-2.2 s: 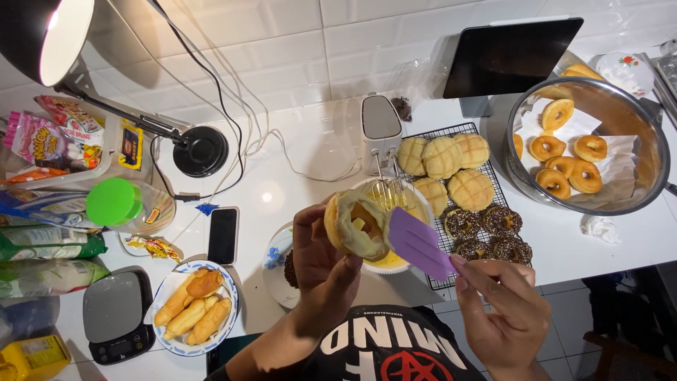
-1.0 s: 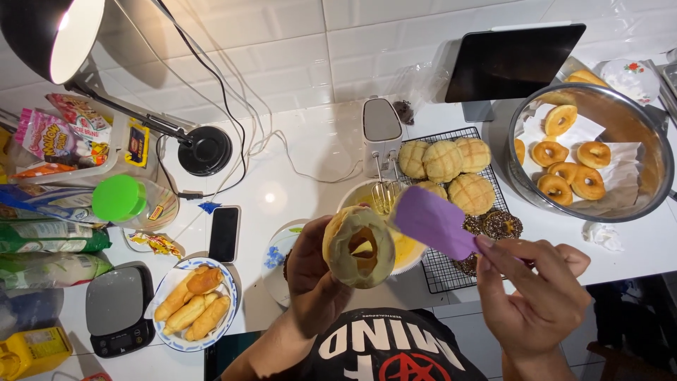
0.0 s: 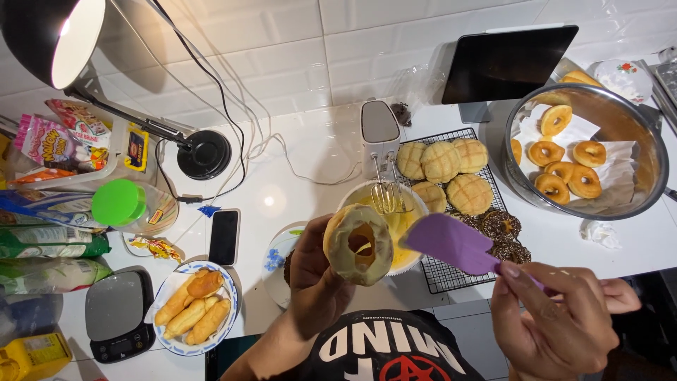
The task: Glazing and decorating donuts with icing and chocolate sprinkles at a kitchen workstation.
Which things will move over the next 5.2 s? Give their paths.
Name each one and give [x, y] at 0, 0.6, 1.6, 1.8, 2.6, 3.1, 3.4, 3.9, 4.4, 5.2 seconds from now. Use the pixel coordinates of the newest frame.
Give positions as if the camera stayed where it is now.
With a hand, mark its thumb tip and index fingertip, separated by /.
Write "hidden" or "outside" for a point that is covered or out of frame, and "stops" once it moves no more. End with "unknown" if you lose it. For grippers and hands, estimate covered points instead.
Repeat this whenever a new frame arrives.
ring donut (first decorated): [359, 244] [363, 255] [236, 283] [282, 272] [292, 272] [296, 274] [303, 260] [292, 262] [290, 272] [267, 288]
purple spatula: [471, 252] [451, 232] [408, 242] stops
floral dish of chocolate sprinkles: [286, 265] [286, 265] [287, 272] [293, 273] [300, 274] stops
left hand: [340, 267]/[341, 221] [339, 263]/[369, 234] [237, 288]/[227, 269] [289, 278]/[282, 257] [299, 280]/[290, 266] [299, 283]/[296, 268] [312, 268]/[304, 254] [300, 269]/[292, 258] [293, 272]/[293, 262] [257, 292]/[274, 272]
right hand: [507, 274]/[509, 267] [481, 251]/[485, 244] [324, 276]/[327, 279] [321, 279]/[333, 274] [337, 300]/[344, 291] [332, 304]/[339, 294] [330, 304]/[337, 294] [330, 300]/[334, 292] [329, 303]/[334, 293] [259, 313]/[292, 242]

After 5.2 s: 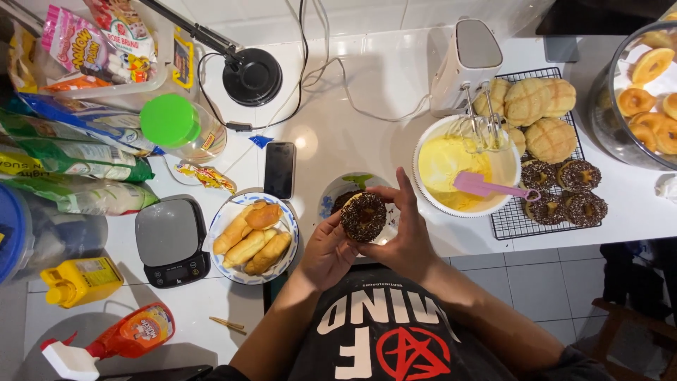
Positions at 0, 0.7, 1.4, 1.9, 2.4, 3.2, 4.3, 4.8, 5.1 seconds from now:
ring donut (first decorated): [363, 216] [541, 242] [505, 195] [498, 188] [506, 185] stops
white mixing bowl of icing: [467, 166] [467, 166] [456, 159] [458, 156] stops
round crosshatched bun: [550, 140] [550, 140] [550, 140] [550, 140] [550, 140] [550, 140] [558, 127] [569, 115] [575, 103]
round crosshatched bun: [513, 140] [513, 140] [513, 140] [513, 140] [513, 140] [513, 140] [518, 131] [497, 134] [512, 131]
left hand: [346, 220]/[361, 202] [351, 213]/[368, 200] [417, 166]/[412, 178] [419, 162]/[413, 177] [370, 174]/[373, 184] [329, 197]/[336, 202] [533, 155]/[517, 121] [513, 155]/[490, 121] [528, 148]/[498, 120]
right hand: [353, 241]/[405, 167] [522, 238]/[614, 243] [491, 197]/[551, 184] [483, 196]/[541, 179] [486, 188]/[553, 180] [521, 228]/[558, 193] [549, 139]/[584, 94] [556, 132]/[599, 85] [560, 116]/[613, 75]

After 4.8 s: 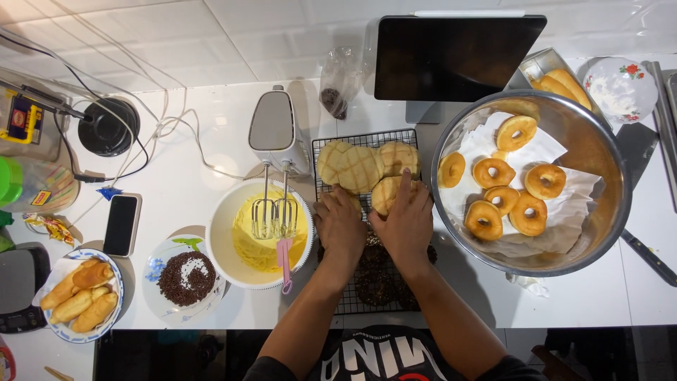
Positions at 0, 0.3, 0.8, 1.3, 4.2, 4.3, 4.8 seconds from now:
ring donut (second decorated): [545, 181] [545, 181] [545, 181] [545, 181] [590, 210] [584, 218] outside
round crosshatched bun: [341, 202] [346, 204] [347, 199] [353, 195] [348, 200] stops
left hand: [360, 224]/[333, 188] [365, 221]/[334, 191] [366, 211]/[334, 185] [372, 219]/[337, 183] outside [343, 366]/[323, 362] outside/[419, 374]
right hand: [376, 213]/[408, 171] [373, 198]/[416, 163] [377, 203]/[420, 163] [379, 208]/[421, 169] [625, 205]/[607, 202] [626, 217]/[581, 201] outside

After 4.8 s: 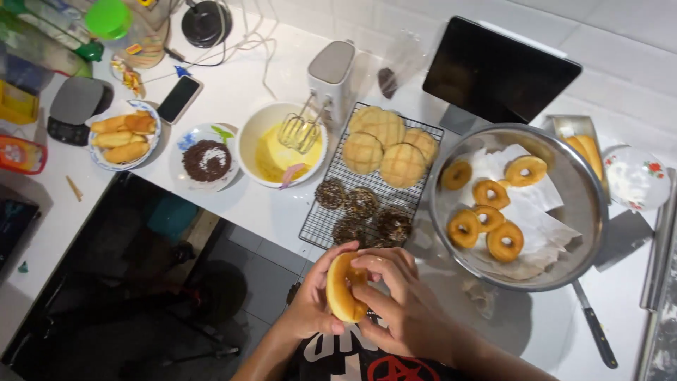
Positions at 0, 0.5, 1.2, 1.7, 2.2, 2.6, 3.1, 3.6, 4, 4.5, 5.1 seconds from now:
purple spatula: [291, 174] [291, 174] [286, 168] [287, 137] [260, 154] [231, 164] [176, 133] [177, 123] [156, 122] [173, 119] [168, 120]
ring donut (second decorated): [345, 287] [113, 288] [86, 186] [95, 127] [106, 113] [128, 87] [97, 75] [93, 85] [82, 85] [69, 60] [46, 41]
left hand: [342, 327]/[357, 243] [112, 303]/[107, 266] [81, 189]/[86, 170] [76, 135]/[104, 109] [78, 103]/[118, 93] [114, 57]/[157, 76] [88, 42]/[141, 68] [93, 52]/[131, 96] [87, 52]/[125, 98] [52, 30]/[115, 51] outside/[80, 16]
right hand: [348, 313]/[352, 288] [171, 271]/[164, 243] [288, 188]/[286, 177] [273, 153]/[281, 149] [250, 180]/[262, 164] [211, 194]/[220, 177] [170, 158]/[156, 134] [170, 147]/[153, 122] [158, 146]/[133, 120] [165, 148]/[146, 120] [155, 144]/[147, 122]

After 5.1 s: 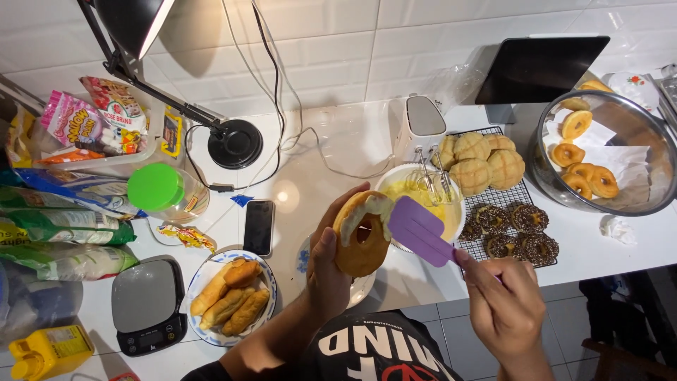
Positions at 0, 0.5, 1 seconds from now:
purple spatula: [434, 241] [422, 250] [451, 260]
left hand: [328, 230]/[366, 190] [315, 224]/[358, 196] [332, 239]/[348, 183]
right hand: [469, 268]/[465, 252] [459, 280]/[454, 261] [484, 294]/[482, 274]

